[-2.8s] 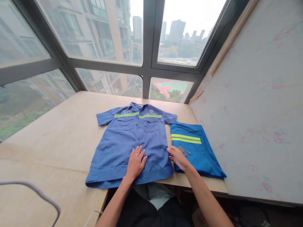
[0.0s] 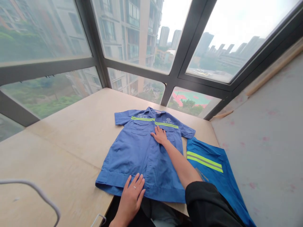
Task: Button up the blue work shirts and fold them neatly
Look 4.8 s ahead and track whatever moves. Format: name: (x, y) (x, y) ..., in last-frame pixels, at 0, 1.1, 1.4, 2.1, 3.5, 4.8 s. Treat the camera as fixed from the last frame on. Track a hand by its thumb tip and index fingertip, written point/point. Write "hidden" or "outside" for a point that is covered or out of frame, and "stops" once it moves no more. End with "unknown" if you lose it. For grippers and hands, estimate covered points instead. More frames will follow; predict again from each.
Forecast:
left hand: (143, 190)/(147, 180) (143, 193)/(144, 194) (145, 192)/(144, 192) (143, 192)/(141, 191) (154, 182)/(152, 184) (153, 182)/(152, 190)
right hand: (152, 132)/(156, 127) (145, 196)/(143, 176) (152, 187)/(149, 184) (163, 176)/(162, 172) (153, 180)/(151, 175) (155, 183)/(151, 179)

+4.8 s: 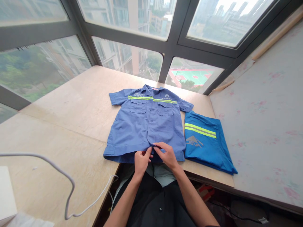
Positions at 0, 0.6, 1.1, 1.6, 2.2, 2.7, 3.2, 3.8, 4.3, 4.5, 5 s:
left hand: (153, 147)/(152, 154) (152, 147)/(153, 154) (152, 148)/(153, 157) (153, 148)/(150, 150) (148, 150)/(148, 151) (150, 148)/(150, 147) (149, 146)/(149, 144) (150, 146)/(145, 143) (149, 146)/(148, 138) (150, 146)/(150, 139) (150, 146)/(152, 142)

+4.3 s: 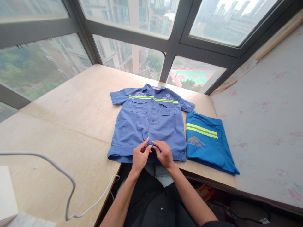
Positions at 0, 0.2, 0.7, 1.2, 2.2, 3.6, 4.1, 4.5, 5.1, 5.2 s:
left hand: (151, 146)/(149, 138) (151, 146)/(151, 139) (152, 146)/(154, 142) (152, 145)/(154, 142) (153, 144)/(149, 144) (139, 156)/(143, 147) (140, 144)/(140, 136) (137, 140)/(139, 137) (130, 144)/(132, 144) (130, 144)/(130, 146)
right hand: (155, 146)/(151, 144) (156, 145)/(151, 144) (158, 145)/(153, 143) (159, 144)/(154, 142) (154, 140)/(155, 143) (166, 160)/(163, 145) (160, 149)/(163, 138) (163, 147)/(162, 139) (168, 146)/(165, 147) (170, 146)/(166, 146)

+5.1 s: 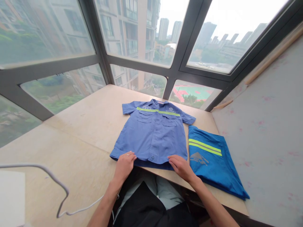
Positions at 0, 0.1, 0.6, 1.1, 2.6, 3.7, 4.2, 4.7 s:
left hand: (135, 157)/(137, 157) (135, 157)/(135, 159) (130, 155)/(122, 149) (130, 154)/(121, 148) (153, 143)/(153, 142) (156, 144)/(155, 143) (155, 149)/(154, 143) (153, 148)/(155, 146)
right hand: (171, 161)/(168, 162) (174, 161)/(170, 160) (169, 167)/(167, 167) (169, 168)/(165, 159) (157, 144)/(156, 145) (157, 145)/(153, 145) stops

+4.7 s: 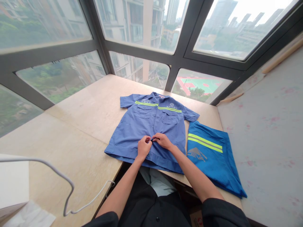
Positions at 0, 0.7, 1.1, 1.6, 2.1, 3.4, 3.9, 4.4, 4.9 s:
left hand: (150, 141)/(151, 139) (149, 141)/(152, 139) (150, 139)/(150, 137) (149, 140)/(151, 137) (150, 150)/(149, 142) (135, 156)/(140, 156) (143, 160)/(138, 161) (151, 133)/(154, 129) (153, 131)/(154, 132)
right hand: (153, 139)/(151, 140) (154, 138)/(151, 140) (153, 140)/(153, 140) (152, 141)/(151, 140) (151, 141)/(151, 139) (152, 160)/(150, 158) (150, 167)/(150, 168) (158, 133)/(153, 126) (157, 132)/(153, 130)

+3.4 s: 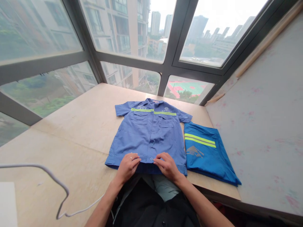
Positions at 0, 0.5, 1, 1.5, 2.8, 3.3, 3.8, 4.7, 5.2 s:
left hand: (138, 162)/(142, 162) (146, 165)/(141, 167) (150, 137)/(153, 133) (152, 135)/(153, 136) (151, 134)/(152, 133) (151, 134)/(152, 133) (151, 134)/(151, 133) (152, 137)/(152, 134) (151, 137)/(153, 134)
right hand: (155, 163)/(153, 162) (154, 171)/(154, 172) (157, 136)/(151, 130) (156, 135)/(151, 134) stops

